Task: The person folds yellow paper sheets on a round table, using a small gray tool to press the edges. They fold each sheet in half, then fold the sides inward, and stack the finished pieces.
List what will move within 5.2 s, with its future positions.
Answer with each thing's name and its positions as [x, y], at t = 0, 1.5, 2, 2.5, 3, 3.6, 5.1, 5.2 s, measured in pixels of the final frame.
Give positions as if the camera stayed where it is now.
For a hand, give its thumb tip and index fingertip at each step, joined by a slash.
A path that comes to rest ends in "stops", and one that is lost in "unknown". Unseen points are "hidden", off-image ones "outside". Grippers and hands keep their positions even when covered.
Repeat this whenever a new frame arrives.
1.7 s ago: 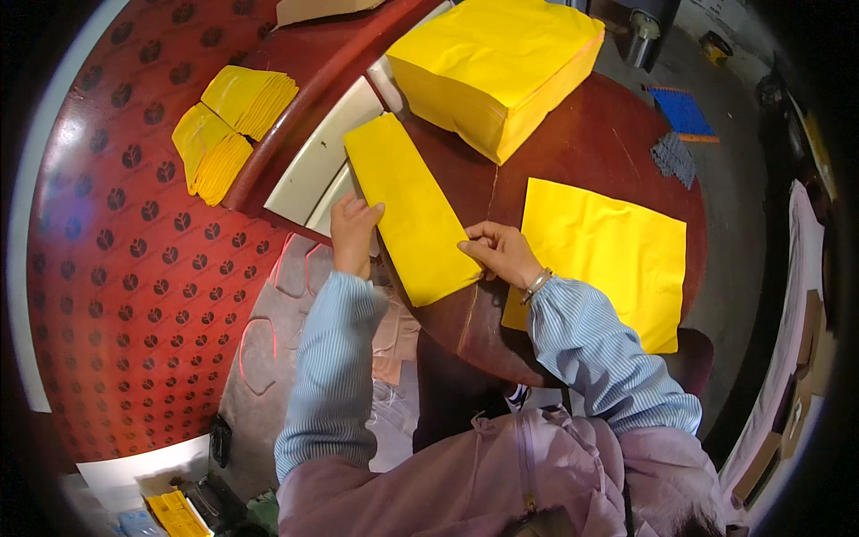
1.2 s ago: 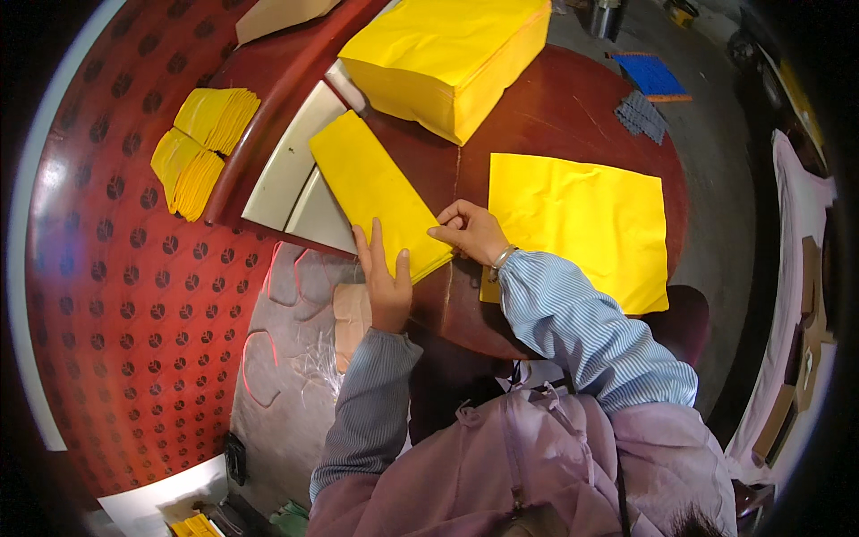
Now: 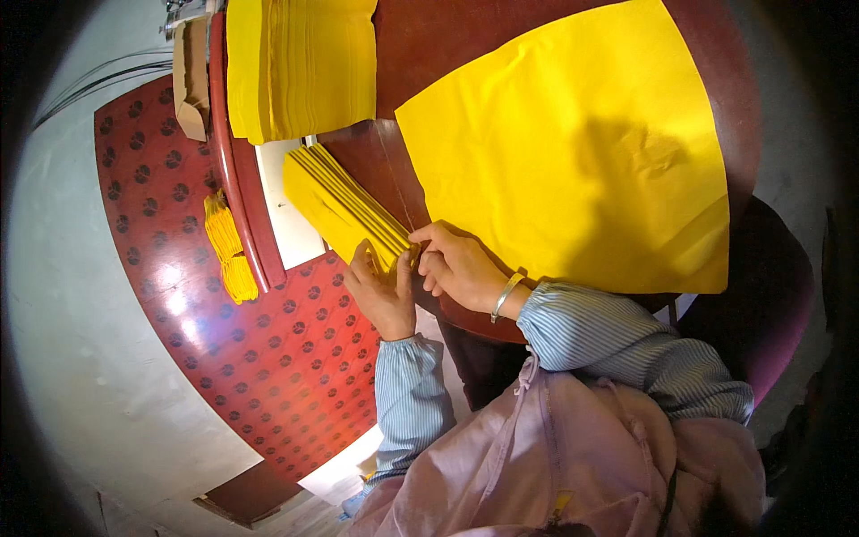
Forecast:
right hand: [428, 258]/[415, 241] [414, 279]/[407, 265] [413, 284]/[400, 266] [416, 282]/[410, 249] [411, 279]/[405, 254] [403, 275]/[404, 255] [411, 294]/[410, 266] [411, 293]/[408, 265]

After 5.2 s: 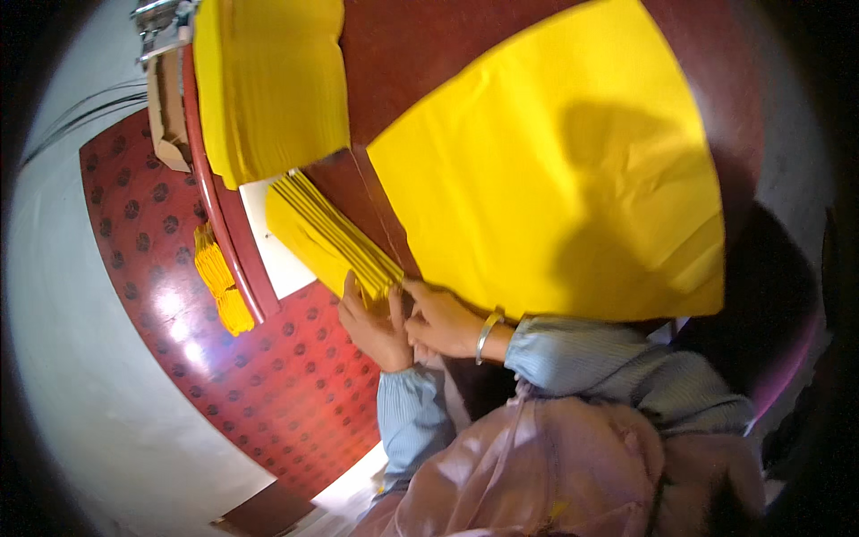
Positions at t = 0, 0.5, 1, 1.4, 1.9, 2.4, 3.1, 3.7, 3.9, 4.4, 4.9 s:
flat yellow paper sheets: [553, 172] [553, 172] [546, 166] [527, 144] [516, 135] [517, 124] stops
left hand: [394, 290]/[352, 277] [457, 294]/[429, 272] [537, 254]/[507, 207] [509, 207]/[488, 164] [609, 281]/[626, 272] [618, 266]/[632, 247] [626, 271]/[636, 254] [626, 274]/[638, 260] [624, 272]/[633, 257] [626, 252]/[624, 245] [630, 259]/[627, 249]
right hand: [402, 322]/[397, 291] [518, 5]/[538, 11] outside [693, 287]/[685, 272] [673, 281]/[663, 268] [671, 254]/[668, 239] [674, 264]/[668, 252] [672, 268]/[667, 254] [671, 262]/[670, 246] [670, 266]/[670, 253] [668, 263]/[668, 245]

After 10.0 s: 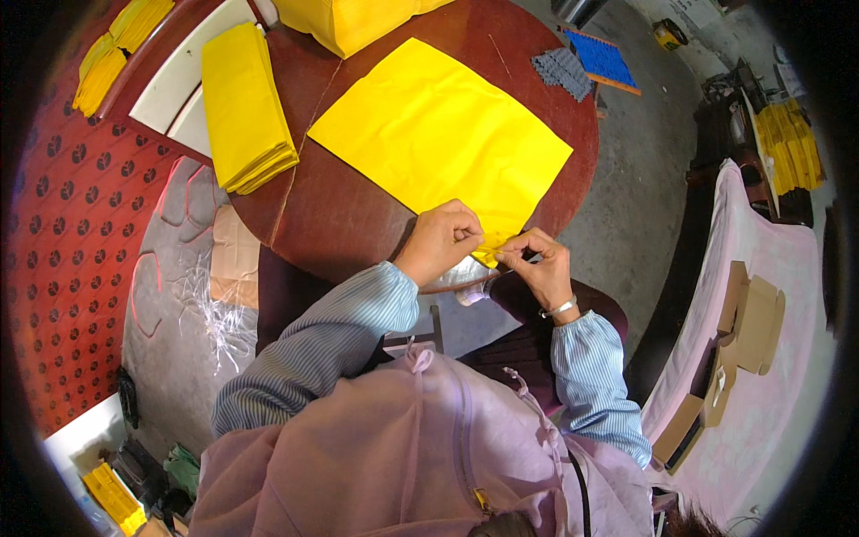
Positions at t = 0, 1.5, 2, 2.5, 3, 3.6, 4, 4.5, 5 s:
right hand: [500, 255]/[506, 250] [500, 256]/[505, 251] [500, 253]/[507, 249] [552, 198]/[545, 198] [566, 94]/[573, 82] [505, 261]/[502, 247] [504, 250]/[504, 242] stops

